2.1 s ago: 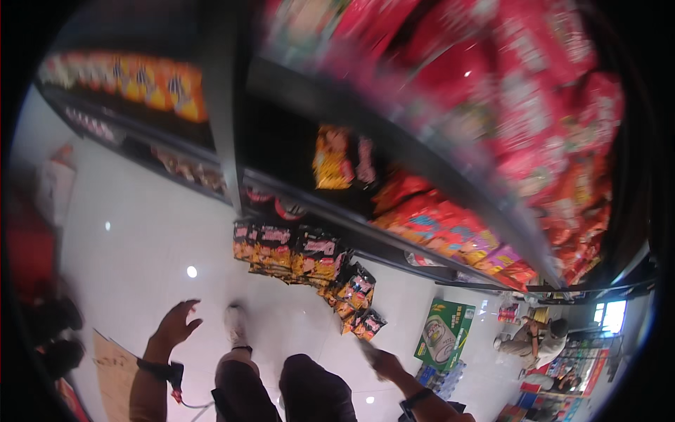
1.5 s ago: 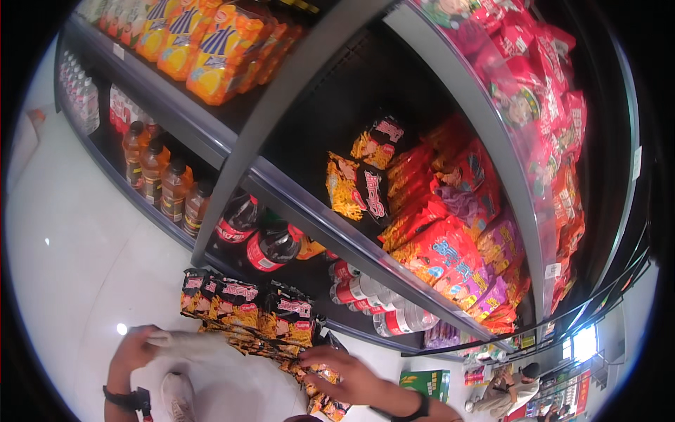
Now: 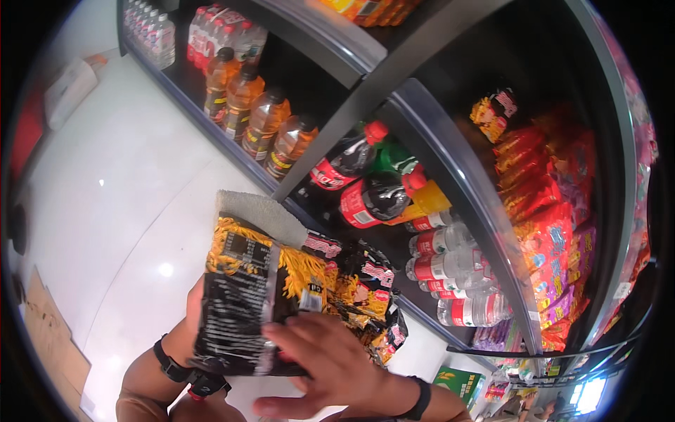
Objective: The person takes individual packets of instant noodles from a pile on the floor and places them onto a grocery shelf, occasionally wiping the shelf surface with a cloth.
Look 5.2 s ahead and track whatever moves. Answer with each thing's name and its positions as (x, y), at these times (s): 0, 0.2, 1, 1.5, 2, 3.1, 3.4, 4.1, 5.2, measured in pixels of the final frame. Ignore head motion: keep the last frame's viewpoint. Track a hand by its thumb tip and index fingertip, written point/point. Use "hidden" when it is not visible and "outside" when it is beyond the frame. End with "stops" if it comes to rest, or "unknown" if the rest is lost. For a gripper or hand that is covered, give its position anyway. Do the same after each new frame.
gray-beige cleaning cloth: (258, 216) (258, 222) (263, 250) (298, 249) (262, 254) (280, 256) (284, 251) (267, 251) (281, 251)
black and yellow noodle packet: (262, 298) (240, 293) (245, 301) (237, 295) (288, 275) (296, 292) (304, 284) (377, 272) (371, 286)
left hand: (221, 265)/(260, 263) (210, 270)/(241, 258) (227, 315)/(268, 294) (194, 265)/(260, 268) (274, 342)/(287, 276) (237, 282)/(290, 265) (250, 280)/(305, 281) (259, 291)/(267, 246) (261, 295)/(278, 258)
right hand: (260, 389)/(262, 341) (226, 367)/(214, 317) (211, 346)/(224, 276) (199, 330)/(211, 277) (291, 297)/(318, 243) (245, 343)/(306, 273) (264, 331)/(305, 270) (360, 290)/(382, 265) (492, 118)/(486, 89)

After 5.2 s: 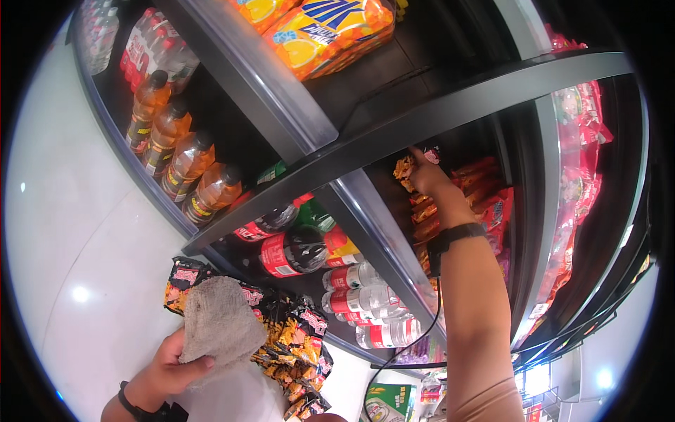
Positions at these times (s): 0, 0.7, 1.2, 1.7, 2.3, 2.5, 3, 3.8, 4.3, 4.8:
gray-beige cleaning cloth: (221, 322) (198, 339) (139, 320) (172, 331) (168, 319) (170, 305) (178, 339) (180, 319) (186, 322) (202, 402)
black and yellow noodle packet: (416, 167) (478, 208) (203, 366) (214, 376) (195, 376) (203, 348) (224, 338) (253, 322) (262, 331) (214, 344)
left hand: (212, 365)/(220, 329) (191, 376)/(190, 320) (124, 351)/(171, 320) (138, 380)/(198, 344) (142, 371)/(199, 351) (151, 371)/(207, 352) (190, 399)/(200, 334) (201, 349)/(190, 317) (189, 350)/(185, 314) (176, 348)/(219, 329)
right hand: (416, 175)/(413, 146) (478, 248)/(485, 240) outside outside/(195, 372) (174, 421)/(181, 373) (183, 399)/(187, 346) (193, 377)/(223, 323) (255, 352)/(272, 329) (261, 357)/(283, 339) (215, 388)/(229, 332)

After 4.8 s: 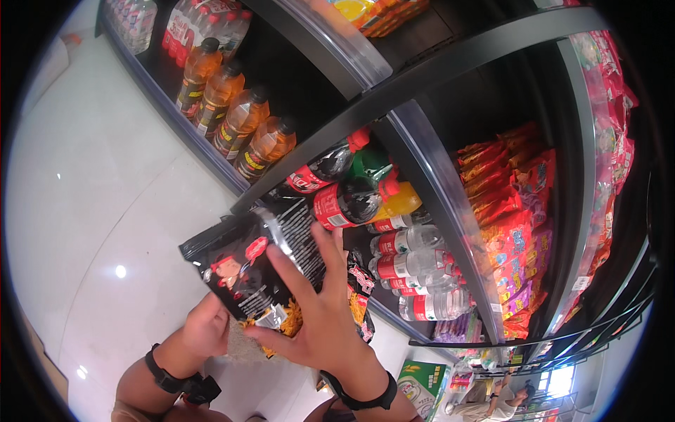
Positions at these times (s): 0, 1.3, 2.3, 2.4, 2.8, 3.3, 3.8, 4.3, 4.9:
gray-beige cleaning cloth: (238, 340) (206, 324) (164, 348) (130, 336) hidden (560, 130) (471, 153) (473, 164) (423, 134)
black and yellow noodle packet: (262, 276) (272, 290) (500, 303) (522, 303) (519, 323) (539, 310) (472, 330) (351, 303) (353, 299)
left hand: (221, 274)/(269, 262) (248, 335)/(254, 290) (146, 367)/(119, 298) (106, 359)/(87, 291) unknown
right hand: (257, 321)/(283, 249) (285, 339)/(356, 269) (500, 341)/(510, 327) (517, 343)/(524, 332) (507, 362)/(527, 346) (538, 352)/(549, 317) (466, 366)/(477, 310) (356, 307)/(359, 270) (353, 325)/(351, 288)

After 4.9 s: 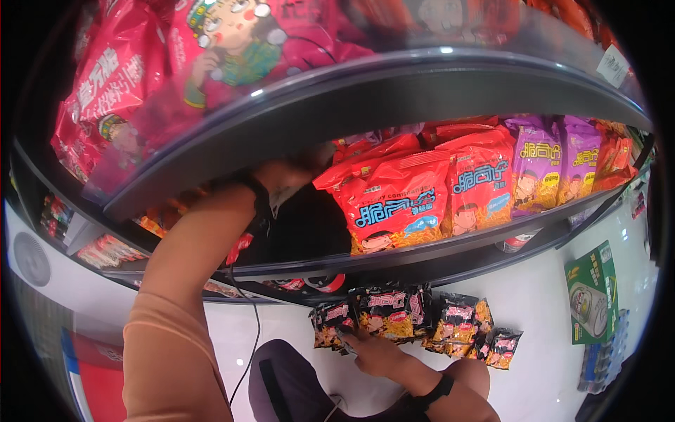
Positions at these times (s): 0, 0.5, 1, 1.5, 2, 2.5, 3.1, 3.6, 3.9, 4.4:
gray-beige cleaning cloth: (295, 179) (252, 171) (248, 220) (236, 203) (241, 175) (282, 154) (292, 215) (231, 227) (224, 214) (99, 273)
left hand: (319, 170)/(318, 156) (279, 161)/(270, 151) (286, 215)/(264, 223) (263, 191)/(252, 185) (263, 155)/(257, 146) (322, 162)/(324, 151) (306, 237)/(316, 237) (262, 203)/(246, 210) (247, 222)/(245, 203) (65, 293)/(65, 271)
right hand: (358, 361)/(343, 337) (351, 358)/(335, 340) (348, 350)/(329, 332) (354, 351)/(335, 333) (355, 365)/(339, 342) (348, 359)/(331, 339) (347, 353)/(329, 333) (357, 355)/(338, 336) (351, 354)/(332, 337) (356, 346)/(337, 328)

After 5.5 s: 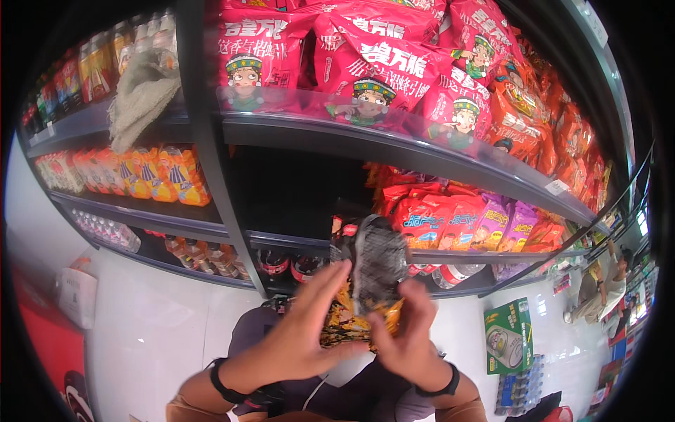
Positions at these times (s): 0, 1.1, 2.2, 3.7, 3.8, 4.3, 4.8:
black and yellow noodle packet: (366, 283) (324, 166) (348, 128) (331, 136) (341, 137) stops
left hand: (355, 342)/(337, 263) (290, 309)/(303, 304) (289, 334)/(297, 330) (330, 333)/(334, 332) (333, 333)/(333, 327) (308, 334)/(308, 325) (327, 331)/(329, 306)
right hand: (370, 321)/(395, 285) (332, 152)/(338, 137) (347, 121)/(352, 110) (320, 171)/(313, 161) (312, 258)/(300, 250) (341, 314)/(348, 274) (349, 324)/(351, 299)

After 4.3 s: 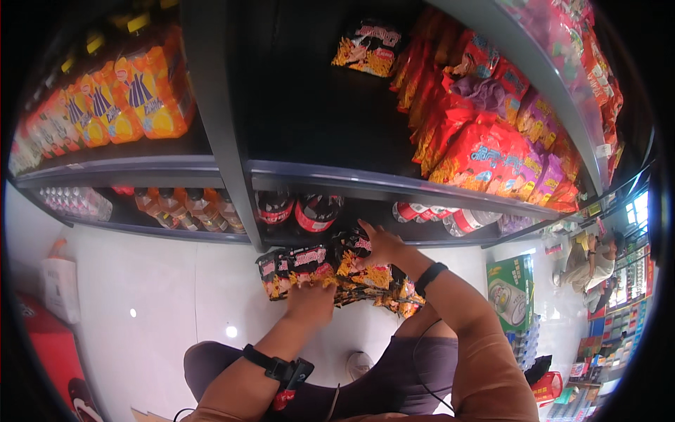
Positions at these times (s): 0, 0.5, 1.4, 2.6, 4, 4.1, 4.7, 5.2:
black and yellow noodle packet: (361, 256) (374, 273) (295, 211) (311, 69) (376, 63) stops
black and yellow noodle packet: hidden (352, 248) (364, 265) (373, 60) hidden hidden hidden hidden
left hand: (328, 300)/(326, 288) (353, 296)/(352, 262) (290, 253)/(256, 210) (302, 104)/(283, 72) (325, 279)/(317, 250) (327, 282)/(319, 250) (315, 273)/(284, 252) (318, 261)/(305, 233)
right hand: (361, 269)/(365, 219) (387, 287)/(389, 254) (357, 281)/(350, 239) (396, 41)/(394, 20) (371, 149)/(359, 122) (373, 190)/(362, 165) (361, 274)/(352, 230) (381, 277)/(377, 259)

